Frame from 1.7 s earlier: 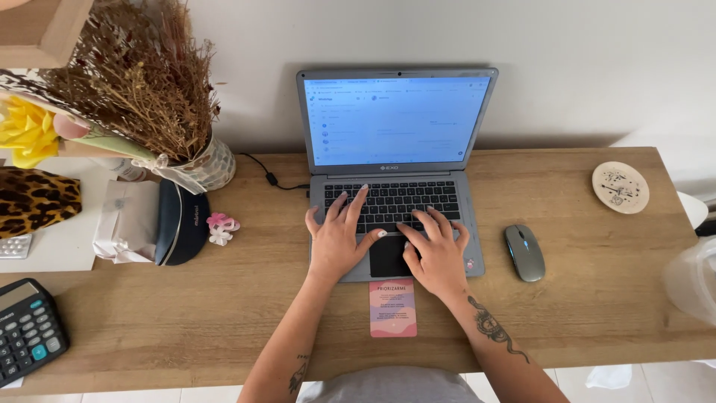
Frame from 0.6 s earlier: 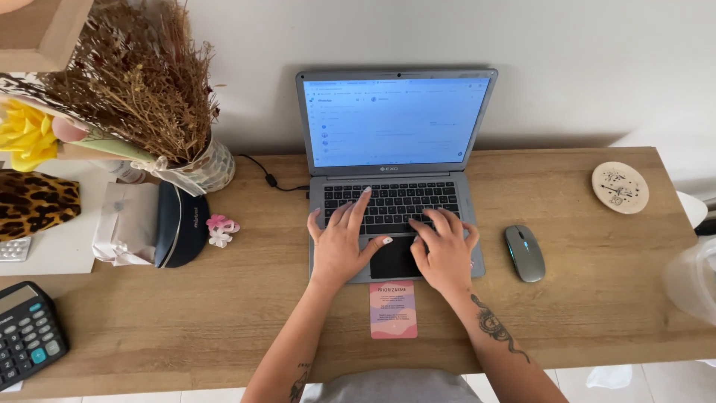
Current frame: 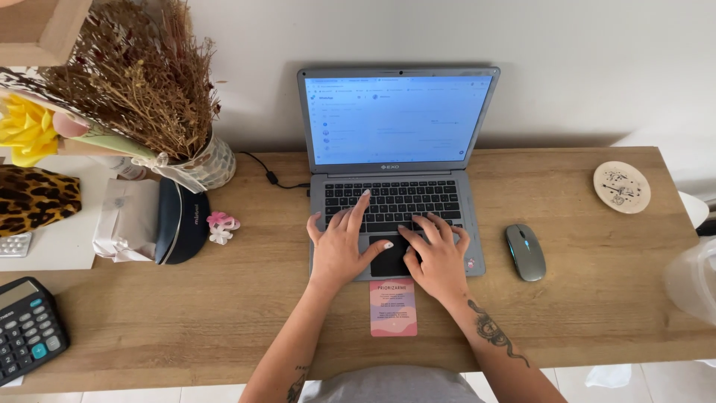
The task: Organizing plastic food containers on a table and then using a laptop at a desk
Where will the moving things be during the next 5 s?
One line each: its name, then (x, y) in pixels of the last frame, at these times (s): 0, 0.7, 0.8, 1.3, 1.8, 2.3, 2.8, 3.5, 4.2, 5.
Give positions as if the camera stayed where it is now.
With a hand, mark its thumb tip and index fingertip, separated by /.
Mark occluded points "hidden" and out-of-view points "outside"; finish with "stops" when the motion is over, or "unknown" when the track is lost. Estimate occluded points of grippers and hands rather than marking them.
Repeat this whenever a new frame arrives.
left hand: (391, 243)/(365, 195) (386, 245)/(356, 196) (386, 244)/(357, 195) (383, 245)/(346, 192) (380, 237)/(341, 190) (380, 236)/(346, 192) (379, 235)/(348, 192) (380, 235)/(350, 193) (382, 237)/(352, 193) (403, 236)/(382, 189)
right hand: (415, 243)/(400, 230) (416, 237)/(402, 228) (415, 238)/(401, 227) (395, 234)/(380, 219) (395, 234)/(379, 219) (418, 241)/(403, 226) (439, 215)/(441, 190) (445, 212)/(445, 189) (430, 226)/(422, 209) (416, 229)/(407, 215)

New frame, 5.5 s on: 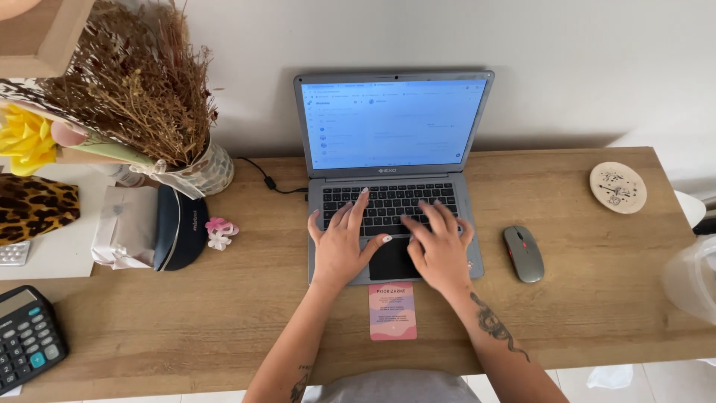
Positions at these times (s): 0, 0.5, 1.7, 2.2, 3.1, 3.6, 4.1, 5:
right hand: (417, 235)/(405, 221) (420, 241)/(409, 225) (411, 237)/(396, 221) (421, 243)/(405, 229) (420, 242)/(404, 229) (409, 236)/(396, 214) (424, 232)/(413, 210) (446, 214)/(442, 193)

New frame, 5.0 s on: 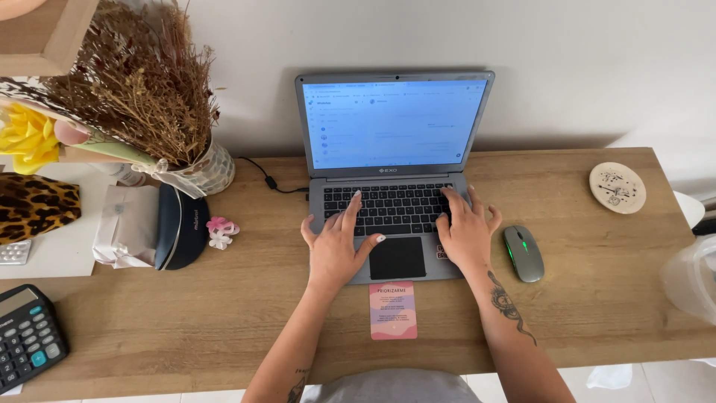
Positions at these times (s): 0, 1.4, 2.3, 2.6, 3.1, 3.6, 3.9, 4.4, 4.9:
left hand: (381, 236)/(356, 197) (391, 239)/(370, 197) (394, 242)/(371, 195) (387, 240)/(355, 191) (371, 232)/(329, 187) (362, 234)/(318, 189) (357, 233)/(312, 190) (385, 235)/(352, 187) (379, 229)/(340, 178)
right hand: (446, 214)/(443, 193) (402, 239)/(392, 222) (408, 239)/(396, 228) (410, 241)/(396, 231) (461, 234)/(450, 220) (459, 235)/(452, 221) (460, 235)/(452, 221) (459, 236)/(451, 221) (452, 237)/(448, 223)

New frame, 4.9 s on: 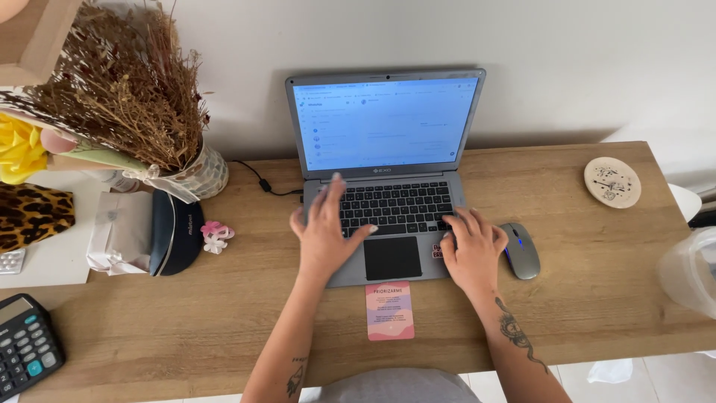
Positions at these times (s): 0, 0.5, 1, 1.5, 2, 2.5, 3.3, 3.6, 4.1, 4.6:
left hand: (374, 227)/(333, 177) (369, 230)/(334, 182) (372, 233)/(334, 183) (377, 242)/(343, 191) (378, 239)/(346, 191) (378, 233)/(348, 187) (377, 234)/(345, 191) (392, 235)/(364, 191) (384, 236)/(359, 190) (380, 239)/(353, 194)
right hand: (448, 234)/(443, 220) (422, 215)/(416, 200) (420, 208)/(414, 194) (404, 244)/(392, 231) (408, 230)/(397, 219) (411, 240)/(398, 228) (418, 233)/(404, 221) (409, 233)/(396, 223) (417, 244)/(400, 232) (419, 237)/(405, 223)

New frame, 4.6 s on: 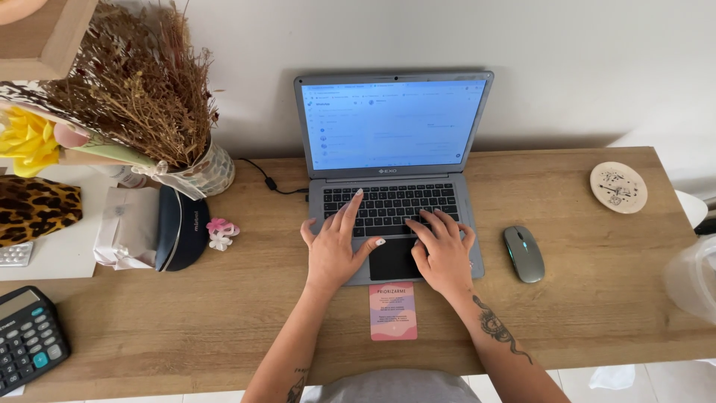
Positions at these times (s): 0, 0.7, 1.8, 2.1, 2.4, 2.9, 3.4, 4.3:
left hand: (383, 240)/(357, 195) (382, 241)/(354, 195) (402, 240)/(383, 193) (384, 237)/(355, 189) (385, 237)/(359, 192) (386, 240)/(356, 192) (382, 242)/(351, 193) (381, 251)/(346, 200)
right hand: (422, 239)/(408, 224) (418, 239)/(408, 218) (432, 225)/(420, 213) (419, 244)/(403, 231) (422, 242)/(406, 231) (430, 225)/(418, 215) (420, 238)/(405, 226) (422, 233)/(415, 209)

